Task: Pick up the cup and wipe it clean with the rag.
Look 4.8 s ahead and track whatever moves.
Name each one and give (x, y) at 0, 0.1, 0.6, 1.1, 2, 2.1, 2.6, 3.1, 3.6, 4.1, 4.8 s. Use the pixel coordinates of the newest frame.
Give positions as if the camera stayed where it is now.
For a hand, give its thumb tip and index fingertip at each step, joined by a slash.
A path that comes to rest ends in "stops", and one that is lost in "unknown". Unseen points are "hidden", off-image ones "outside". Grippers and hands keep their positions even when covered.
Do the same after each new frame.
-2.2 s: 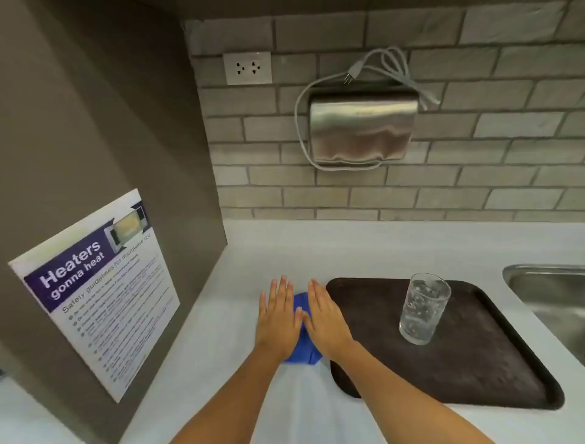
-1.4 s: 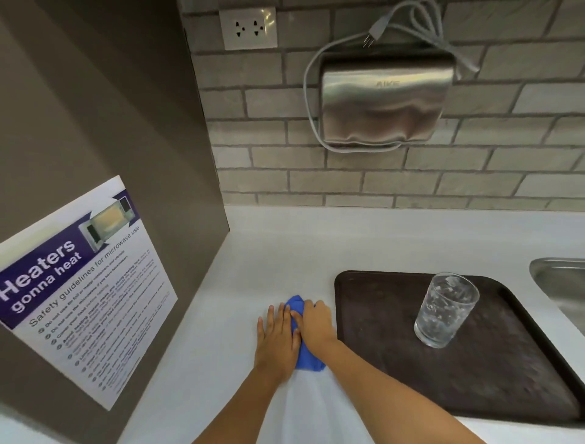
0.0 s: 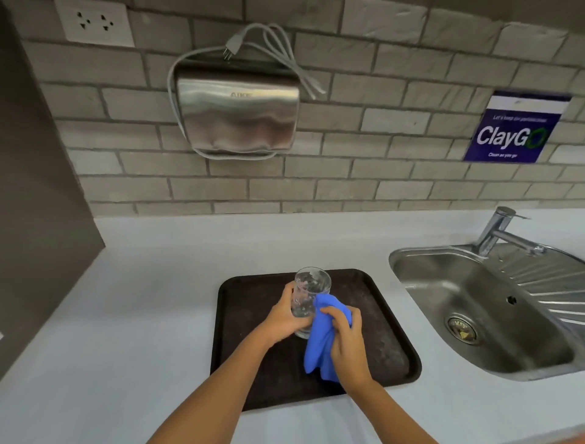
blue rag: (323, 334) (322, 332) (312, 314) (307, 315) (306, 306) (305, 291) (297, 300) (307, 308) (301, 308) (302, 299) (304, 316)
clear drinking glass: (309, 300) (308, 299) (297, 295) (294, 295) (293, 296) (287, 289) (282, 299) (289, 299) (284, 303) (285, 299) (285, 293)
left hand: (320, 319)/(307, 285) (320, 314)/(306, 283) (310, 299)/(297, 284) (303, 287)/(305, 281) (289, 273)/(303, 278) (289, 273)/(299, 285) (276, 272)/(295, 281) (278, 270)/(291, 280) (283, 271)/(294, 280) (276, 267)/(296, 278) (274, 259)/(295, 274)
right hand: (323, 322)/(326, 313) (326, 317)/(325, 310) (317, 300)/(316, 281) (304, 301)/(313, 273) (304, 284)/(312, 262) (296, 292)/(303, 267) (297, 283)/(299, 261) (308, 280)/(307, 262) (301, 285)/(299, 264) (300, 274)/(297, 253) (302, 278)/(295, 274)

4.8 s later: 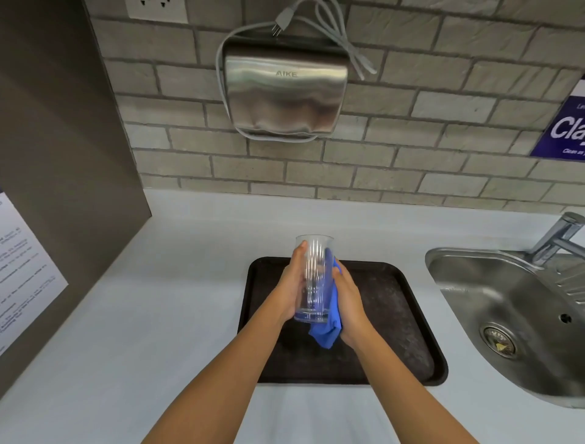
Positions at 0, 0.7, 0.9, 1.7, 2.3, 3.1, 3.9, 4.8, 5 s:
blue rag: (330, 304) (320, 280) (325, 282) (331, 298) (324, 309) (335, 267) (326, 270) (331, 251) (334, 256)
clear drinking glass: (314, 278) (306, 266) (312, 281) (311, 272) (320, 264) (320, 274) (314, 256) (307, 258) (307, 259)
left hand: (305, 243)/(324, 261) (310, 242)/(314, 253) (310, 251)/(326, 262) (302, 240)/(326, 254) (321, 250)/(305, 240) (313, 249)/(328, 248) (311, 240)/(314, 246) (298, 244)/(325, 251) (303, 248)/(328, 254)
right hand: (332, 266)/(325, 261) (308, 283)/(310, 258) (332, 257)/(334, 236) (335, 259)/(326, 253) (336, 271)/(340, 252) (335, 245)/(334, 222) (320, 263)/(327, 239) (316, 254)/(317, 232) (313, 258)/(310, 234)

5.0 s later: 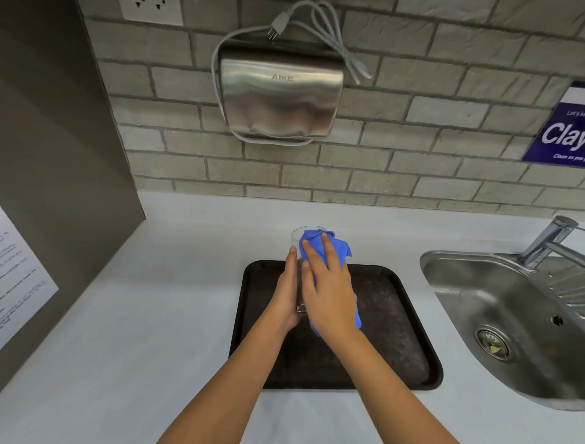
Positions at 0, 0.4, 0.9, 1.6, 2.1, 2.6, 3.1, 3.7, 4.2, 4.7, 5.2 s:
blue rag: (329, 261) (327, 309) (321, 282) (330, 310) (321, 285) (325, 267) (334, 283) (329, 300) (328, 263) (329, 260) (337, 293)
clear drinking glass: (303, 264) (310, 258) (309, 259) (311, 271) (306, 265) (307, 273) (315, 271) (311, 249) (311, 267) (313, 269) (321, 263)
left hand: (298, 252)/(323, 258) (292, 239)/(319, 248) (314, 241)/(310, 258) (301, 240)/(317, 252) (315, 255)/(309, 256) (308, 251)/(325, 256) (315, 239)/(323, 243) (326, 243)/(299, 233) (311, 241)/(328, 246) (320, 247)/(332, 249) (315, 236)/(307, 232)
right hand: (308, 262)/(305, 238) (328, 256)/(311, 266) (313, 275)/(321, 252) (328, 258)/(313, 266) (316, 274)/(322, 250) (319, 259)/(327, 232) (338, 243)/(326, 240) (338, 259)/(326, 260) (330, 236)/(332, 217) (326, 241)/(330, 216) (342, 248)/(330, 250)

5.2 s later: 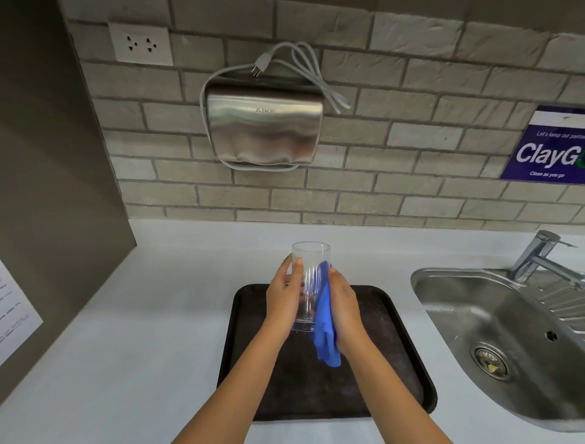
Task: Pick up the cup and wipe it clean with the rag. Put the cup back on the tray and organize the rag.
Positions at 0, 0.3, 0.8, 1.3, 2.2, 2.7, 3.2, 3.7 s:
blue rag: (324, 316) (315, 311) (322, 329) (331, 356) (300, 333) (215, 338) (184, 362) (191, 356)
clear drinking glass: (309, 286) (302, 286) (301, 282) (303, 293) (318, 300) (313, 311) stops
left hand: (301, 259)/(295, 255) (310, 266)/(299, 260) (293, 260)/(316, 267) (298, 271)/(303, 274) (299, 303)/(307, 312) (212, 311)/(220, 313) (174, 333)/(177, 328) (184, 327)/(186, 309)
right hand: (328, 271)/(317, 272) (320, 275)/(318, 263) (324, 284)/(312, 291) (328, 306)/(316, 316) (306, 319)/(312, 306) (213, 317)/(228, 284) (192, 338)/(193, 322) (197, 340)/(195, 318)

